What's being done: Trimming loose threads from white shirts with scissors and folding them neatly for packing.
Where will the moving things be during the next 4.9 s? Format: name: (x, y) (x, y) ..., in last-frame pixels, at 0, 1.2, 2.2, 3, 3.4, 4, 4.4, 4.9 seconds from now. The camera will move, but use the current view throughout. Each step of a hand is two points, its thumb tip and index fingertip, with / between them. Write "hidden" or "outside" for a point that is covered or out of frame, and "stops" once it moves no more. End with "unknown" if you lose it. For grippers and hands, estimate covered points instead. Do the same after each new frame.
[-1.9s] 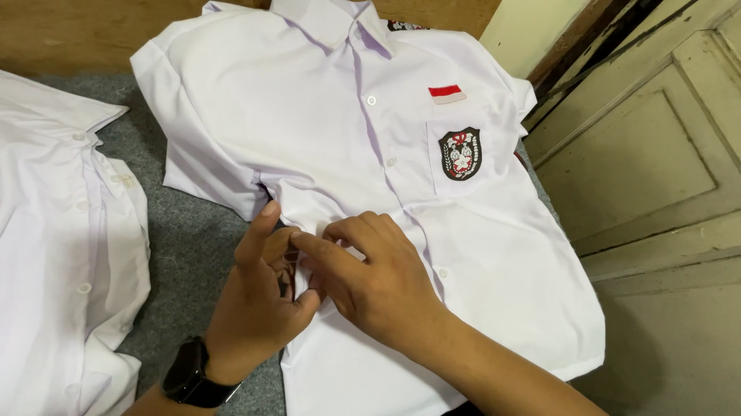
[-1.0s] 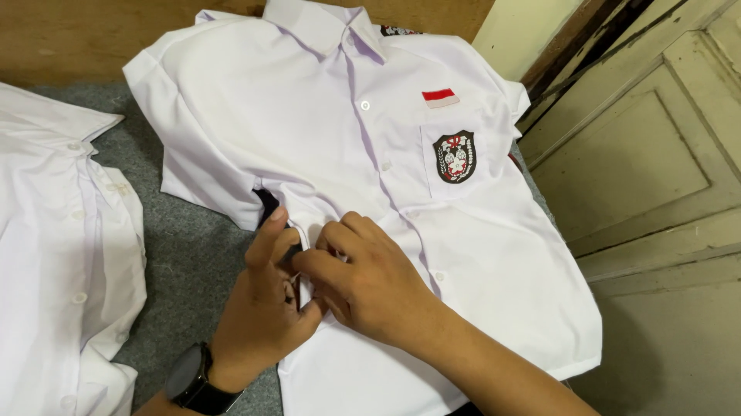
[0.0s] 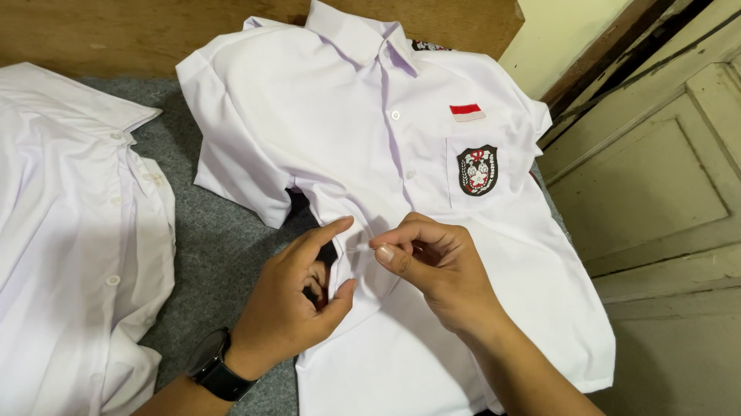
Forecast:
left hand: (350, 284)/(352, 220) (346, 266)/(323, 223) (334, 258)/(325, 228) (334, 260)/(327, 230) (336, 262)/(327, 232) (337, 262)/(334, 238) (338, 262)/(345, 241) (340, 260)/(356, 248)
right hand: (379, 251)/(372, 245) (393, 292)/(397, 265) (356, 280)/(356, 288) (368, 261)/(369, 276) (363, 264)/(372, 282) (377, 267)/(370, 262) (364, 273)/(360, 271) (405, 268)/(399, 285)

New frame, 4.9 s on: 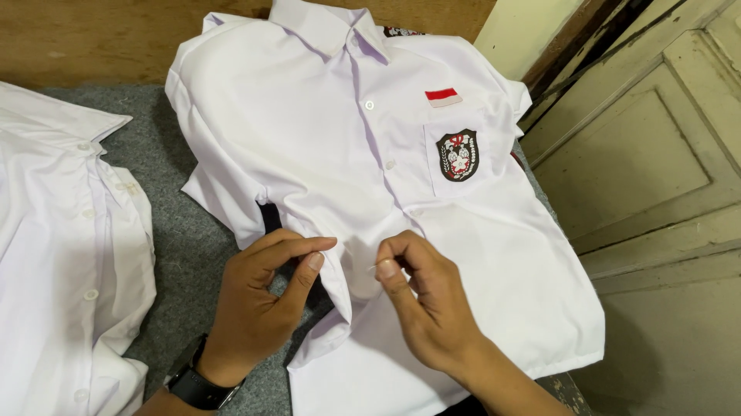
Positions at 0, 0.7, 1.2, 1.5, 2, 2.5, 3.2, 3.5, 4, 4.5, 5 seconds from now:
white short-sleeved shirt with badge and flag patch: (391, 206) (395, 207) (394, 210) (396, 214) (408, 217) (426, 230) (447, 241) (453, 246) (421, 228) (432, 235) (441, 241)
left hand: (319, 256)/(335, 242) (276, 233)/(256, 218) (274, 214)/(246, 201) (278, 215)/(251, 200) (268, 207)/(232, 191) (492, 413)/(471, 400) (513, 409)/(514, 404) outside outside/(472, 398) outside (491, 411)/(502, 408)
right hand: (385, 259)/(381, 276) (618, 268)/(660, 244) (463, 332)/(458, 305) (459, 326)/(461, 330) (523, 391)/(532, 375) (531, 396)/(540, 392) (539, 368)/(532, 356) (537, 410)/(537, 408) (510, 403)/(504, 397) outside outside

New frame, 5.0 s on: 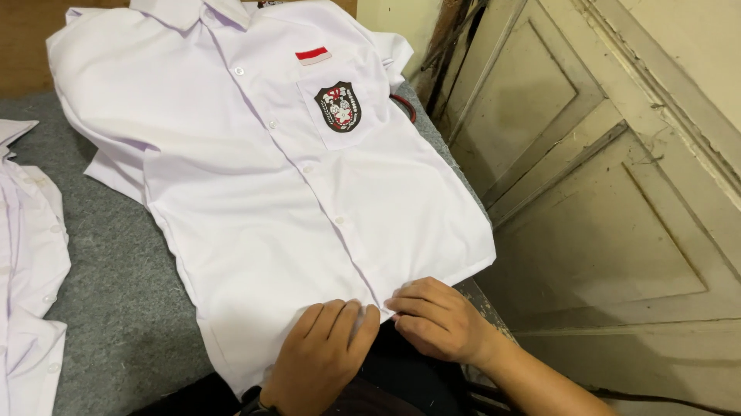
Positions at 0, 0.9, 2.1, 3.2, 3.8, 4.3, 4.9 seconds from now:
white short-sleeved shirt with badge and flag patch: (292, 173) (297, 173) (299, 186) (306, 185) (304, 187) (312, 189) (310, 193)
right hand: (392, 320)/(401, 322) (392, 324)/(404, 327) (408, 339)/(411, 335) (426, 293)/(420, 293) (430, 303)/(425, 308) (511, 236)/(511, 238) (486, 233)/(480, 257)

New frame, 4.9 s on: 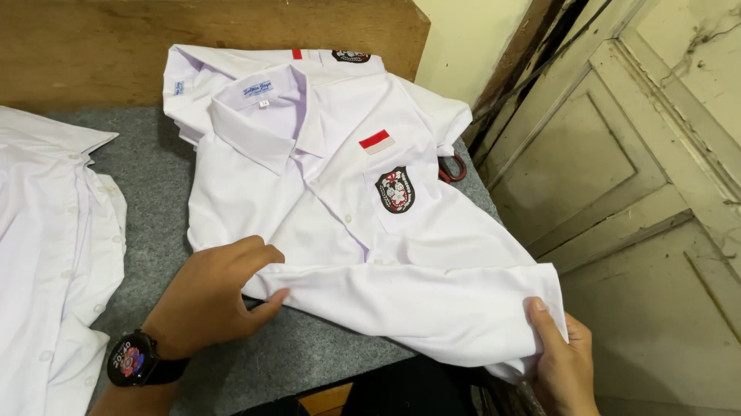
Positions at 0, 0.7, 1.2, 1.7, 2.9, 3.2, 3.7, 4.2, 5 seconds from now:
white short-sleeved shirt with badge and flag patch: (365, 237) (385, 290) (388, 319) (389, 326) (324, 320) (320, 320) (330, 314) (315, 306) (317, 305)
left hand: (286, 296)/(279, 267) (198, 391)/(212, 343) (254, 329)/(250, 323) (276, 342)/(250, 362) (184, 365)/(164, 391) (182, 405)/(176, 375) (155, 271)/(128, 257) (141, 257)/(108, 235) (260, 240)/(245, 238)
right hand: (537, 302)/(527, 326) (674, 363)/(662, 359) (646, 330)/(630, 340) (425, 295)/(430, 307) (448, 258)/(476, 252) (456, 269)/(481, 259) (441, 206)/(453, 215) (434, 172)/(448, 165) (422, 192)/(429, 187)

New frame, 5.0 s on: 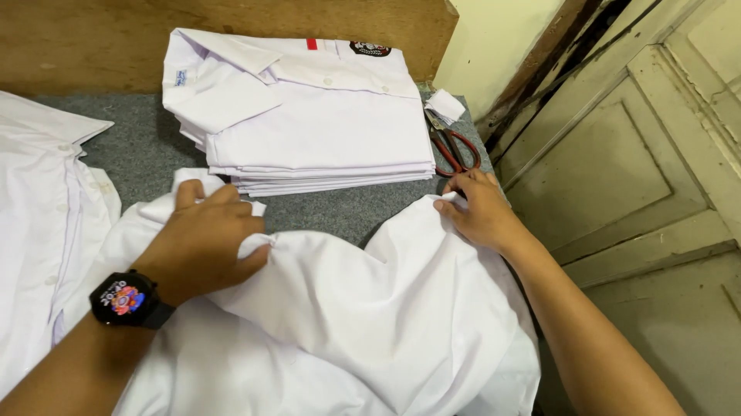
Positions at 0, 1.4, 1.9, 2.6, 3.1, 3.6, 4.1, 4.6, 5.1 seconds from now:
white short-sleeved shirt with badge and flag patch: (324, 318) (304, 286) (304, 294) (278, 308) (279, 330) (273, 327) (283, 326) (263, 313) (274, 321)
right hand: (439, 200)/(447, 195) (538, 307)/(532, 286) (533, 360)/(533, 347) (548, 381)/(549, 357) (535, 376)/(539, 350) (539, 382)/(536, 368) (557, 326)/(557, 315) (527, 269)/(538, 301) (513, 240)/(529, 270)

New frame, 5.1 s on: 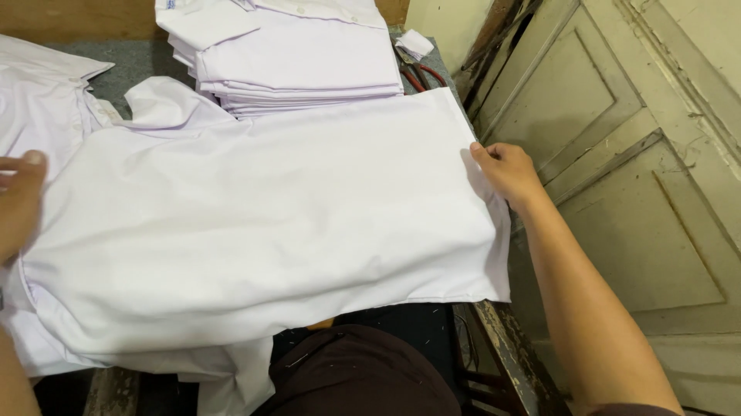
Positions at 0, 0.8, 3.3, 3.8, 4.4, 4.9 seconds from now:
white short-sleeved shirt with badge and flag patch: (266, 220) (273, 216) (268, 222) (266, 226) (289, 205) (338, 186)
left hand: (33, 155)/(32, 171) (242, 126)/(226, 97) unknown
right hand: (474, 145)/(489, 170) (439, 100)/(454, 112) (498, 268)/(495, 259) (498, 272)/(506, 251) (491, 243)/(496, 238) (496, 237)/(487, 237)

